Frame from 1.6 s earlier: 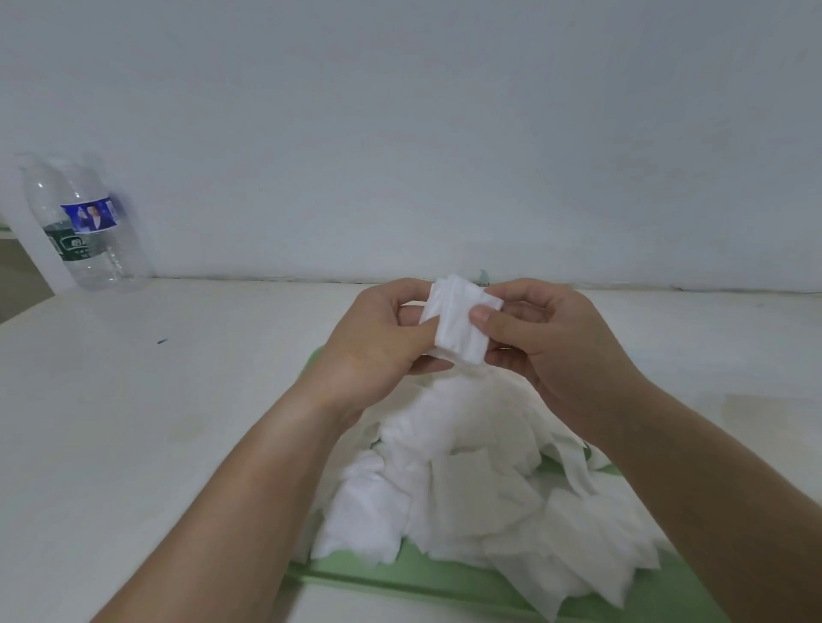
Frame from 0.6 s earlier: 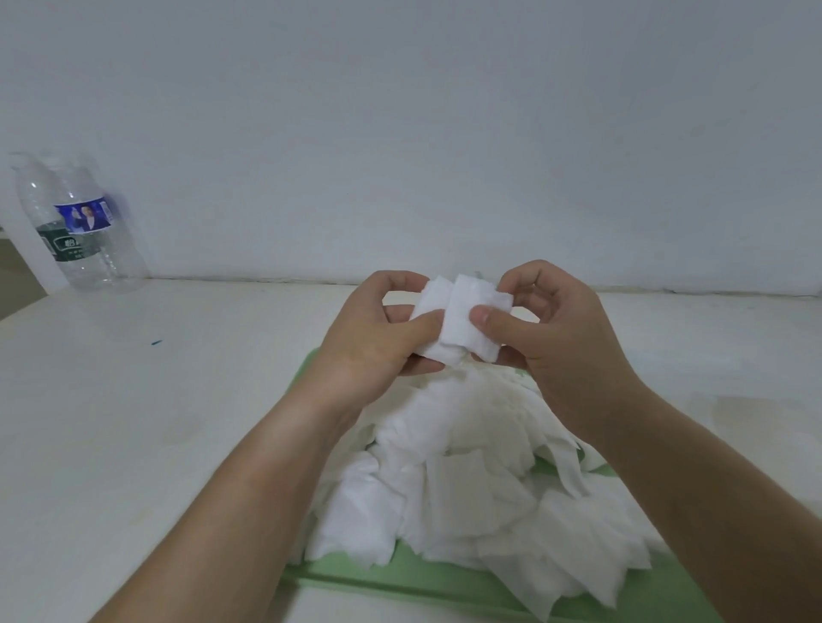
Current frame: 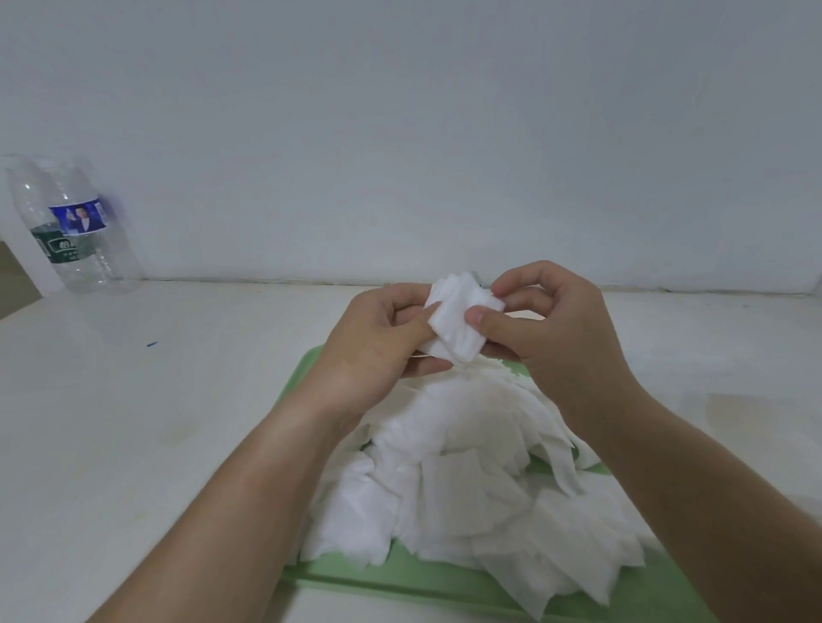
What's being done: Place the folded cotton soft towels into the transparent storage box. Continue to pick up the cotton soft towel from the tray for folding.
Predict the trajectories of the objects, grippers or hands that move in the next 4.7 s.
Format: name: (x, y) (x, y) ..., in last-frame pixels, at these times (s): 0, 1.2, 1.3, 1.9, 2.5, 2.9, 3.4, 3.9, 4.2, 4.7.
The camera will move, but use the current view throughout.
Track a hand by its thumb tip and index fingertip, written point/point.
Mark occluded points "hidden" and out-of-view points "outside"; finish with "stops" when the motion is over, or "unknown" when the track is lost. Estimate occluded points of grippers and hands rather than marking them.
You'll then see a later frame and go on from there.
stack of white cotton towels: (460, 316) (648, 301) (726, 326) (706, 439) hidden hidden hidden hidden hidden hidden
stack of white cotton towels: hidden hidden hidden hidden hidden hidden hidden hidden (596, 424) (500, 352)
left hand: (447, 310)/(464, 302) (600, 353)/(598, 337) (670, 381)/(681, 371) (716, 466)/(674, 409) (723, 461)/(667, 402) (720, 454)/(666, 396) (528, 355)/(526, 347) (490, 417)/(489, 405) (506, 370)/(520, 349) (476, 341)/(487, 332)
right hand: (474, 313)/(494, 295) (667, 302)/(656, 282) (755, 328)/(734, 303) (722, 438)/(691, 414) (716, 455)/(720, 460) (739, 439)/(674, 448) (651, 362)/(604, 371) (537, 493)/(580, 478) (599, 400)/(589, 401) (510, 340)/(499, 338)

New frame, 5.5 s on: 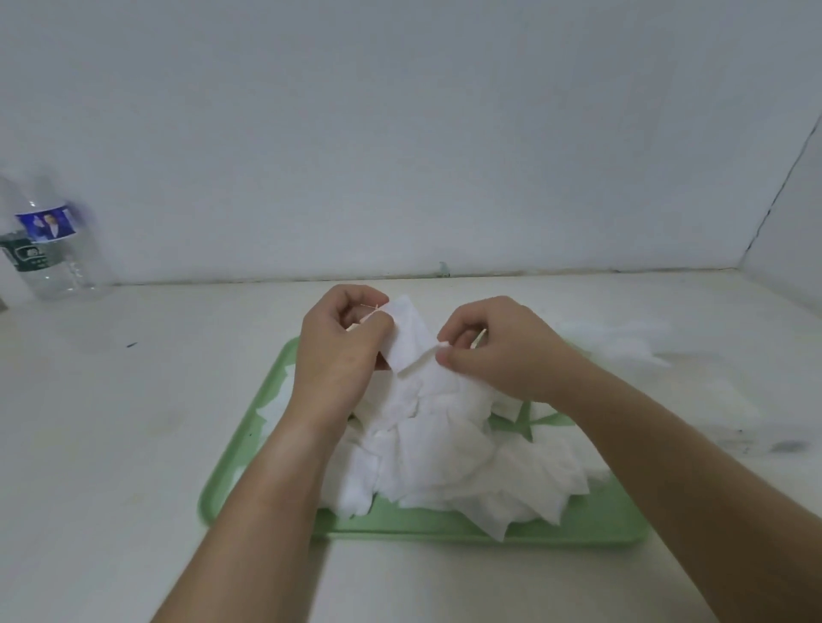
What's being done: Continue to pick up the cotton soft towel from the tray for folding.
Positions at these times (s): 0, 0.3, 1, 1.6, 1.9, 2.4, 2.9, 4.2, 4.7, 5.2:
stack of white cotton towels: (403, 333) (423, 327) (422, 330) (434, 334) (434, 336) (420, 310) (428, 337) (416, 310) (435, 308) (426, 315)
left hand: (381, 327)/(391, 310) (379, 325)/(396, 314) (408, 330)/(405, 307) (407, 324)/(435, 331) (406, 317)/(441, 329) (375, 309)/(389, 304) (421, 329)/(424, 314) (385, 303)/(405, 303) (384, 305)/(402, 300) (397, 304)/(416, 298)
right hand: (437, 352)/(442, 354) (461, 302)/(469, 316) (440, 332)/(439, 304) (441, 328)/(444, 316) (434, 325)/(452, 322) (465, 303)/(454, 285) (434, 325)/(448, 307) (443, 332)/(445, 305) (486, 284)/(482, 288) (444, 309)/(447, 314)

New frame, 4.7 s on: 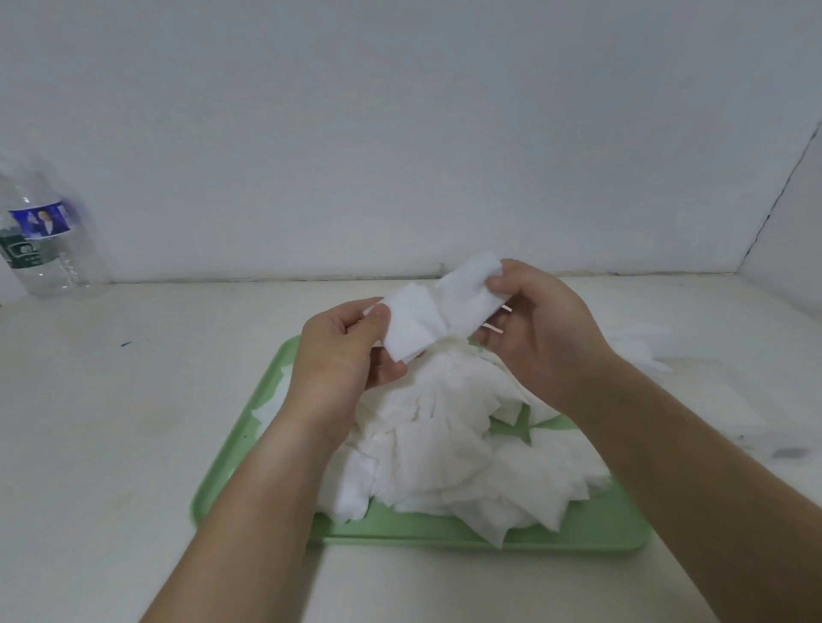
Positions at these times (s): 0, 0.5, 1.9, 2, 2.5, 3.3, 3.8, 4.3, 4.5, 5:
stack of white cotton towels: (434, 310) (425, 316) (569, 270) (635, 271) (659, 383) (640, 379) hidden hidden hidden hidden
left hand: (382, 306)/(401, 301) (395, 305)/(415, 299) (477, 334)/(481, 321) (510, 333)/(524, 331) (618, 378)/(588, 358) (655, 407)/(600, 371) (490, 356)/(497, 360) (333, 414)/(350, 405) (322, 433)/(336, 418) (398, 389)/(387, 360)
right hand: (486, 285)/(482, 289) (443, 311)/(446, 316) (575, 264)/(574, 256) (639, 264)/(639, 252) (684, 391)/(659, 373) (646, 398)/(668, 364) (586, 338)/(589, 348) (429, 448)/(467, 450) (435, 448)/(442, 422) (403, 378)/(411, 378)

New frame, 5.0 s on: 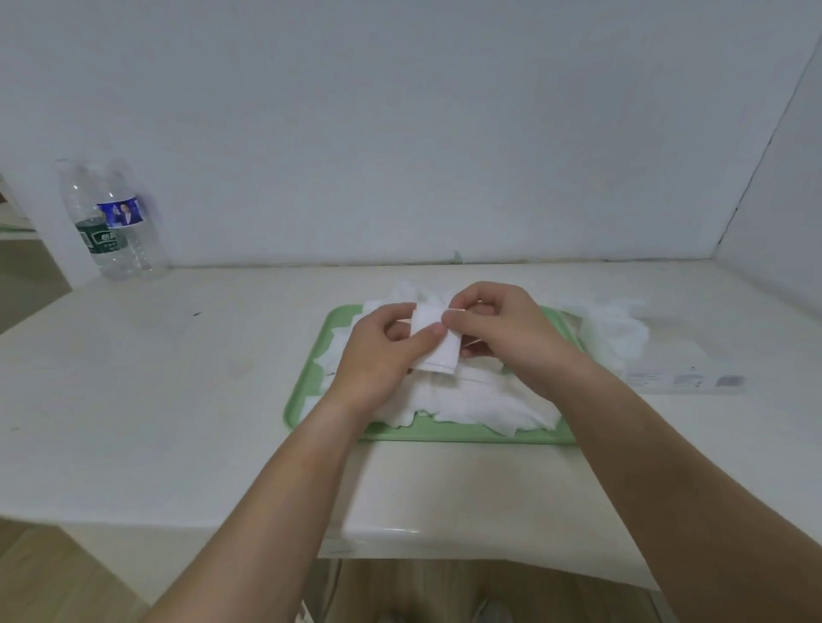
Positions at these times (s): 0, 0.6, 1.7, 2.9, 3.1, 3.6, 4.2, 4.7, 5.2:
stack of white cotton towels: (437, 339) (306, 323) (404, 299) (286, 342) (291, 347) (316, 352) (372, 329) (360, 337) (274, 349)
left hand: (439, 326)/(428, 309) (309, 311)/(309, 312) (389, 305)/(395, 297) (284, 333)/(300, 331) (289, 339)/(304, 337) (313, 348)/(324, 347) (366, 333)/(375, 328) (360, 341)/(366, 334) (269, 350)/(288, 340)
right hand: (444, 317)/(448, 318) (395, 362)/(399, 361) (427, 303)/(428, 303) (380, 377)/(371, 369) (385, 385)/(376, 370) (401, 345)/(400, 342) (386, 337)/(392, 334) (381, 345)/(402, 351) (328, 401)/(326, 382)

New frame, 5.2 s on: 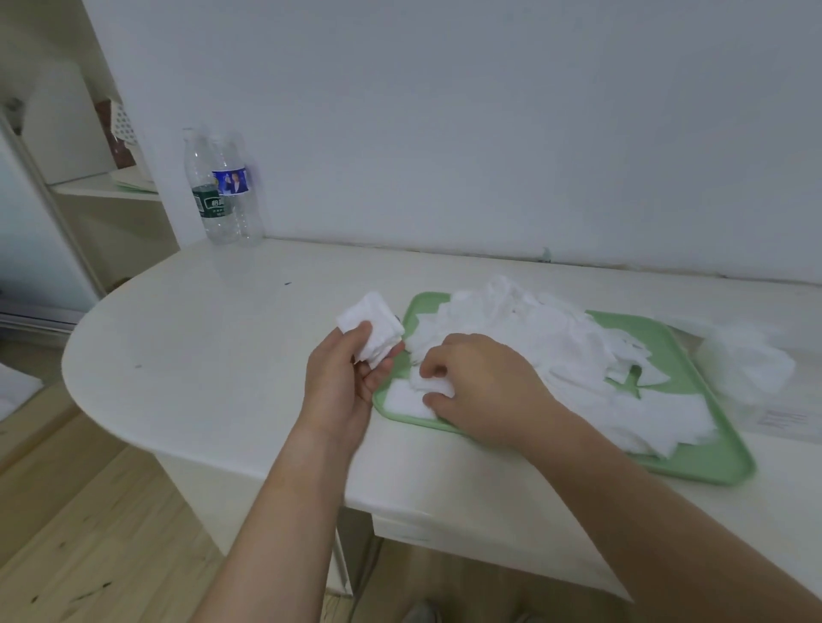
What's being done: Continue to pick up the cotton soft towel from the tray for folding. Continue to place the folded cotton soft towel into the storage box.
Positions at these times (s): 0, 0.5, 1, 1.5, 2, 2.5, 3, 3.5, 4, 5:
stack of white cotton towels: (371, 328) (391, 342) (408, 350) (421, 342) (423, 348) (484, 332) (774, 284) (803, 360) (761, 368) (799, 363)
left hand: (367, 328)/(384, 320) (389, 343)/(398, 336) (404, 349)/(412, 339) (419, 363)/(426, 340) (395, 319)/(430, 348) (486, 345)/(475, 319) (674, 330)/(670, 325) (749, 361)/(747, 347) (755, 375)/(744, 350) (597, 357)/(616, 361)
right hand: (421, 387)/(418, 368) (462, 325)/(456, 334) (477, 320)/(469, 316) (425, 337)/(435, 316) (425, 338)/(430, 317) (480, 330)/(469, 312) (777, 287)/(760, 271) (815, 363)/(807, 341) (757, 382)/(762, 358) (638, 424)/(640, 394)

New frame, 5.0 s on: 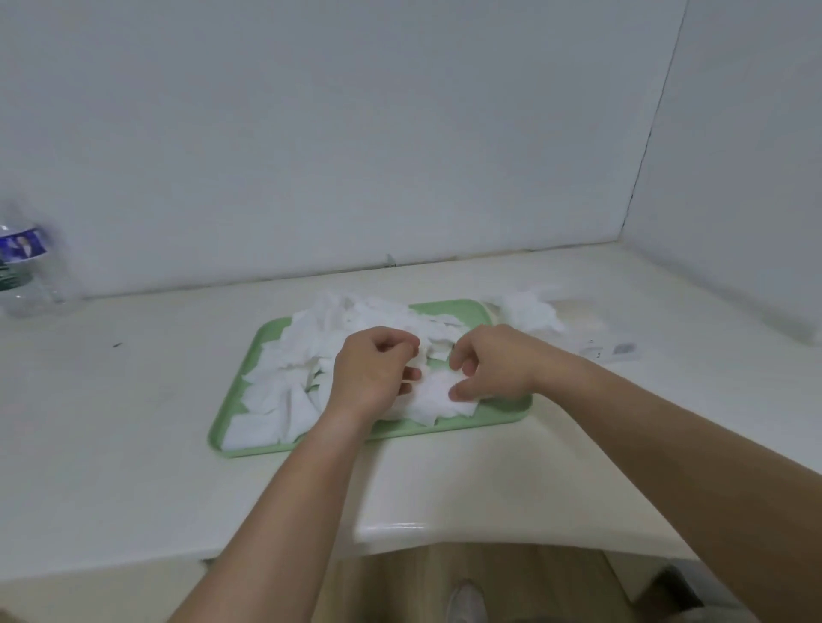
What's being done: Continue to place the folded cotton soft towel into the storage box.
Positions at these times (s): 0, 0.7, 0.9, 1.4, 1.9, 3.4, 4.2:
stack of white cotton towels: hidden (452, 362) (451, 349) (446, 349) (442, 343) (416, 349) (365, 362)
left hand: (403, 345)/(418, 345) (408, 364)/(415, 354) (425, 351)/(416, 345) (439, 361)/(425, 341) (439, 362)/(420, 325) (412, 349)/(398, 335) (366, 361)/(368, 347)
right hand: (447, 392)/(450, 366) (462, 342)/(466, 348) (461, 329)/(465, 337) (457, 349)/(459, 336) (440, 333)/(436, 334) (406, 336)/(430, 344) (425, 365)/(425, 369)

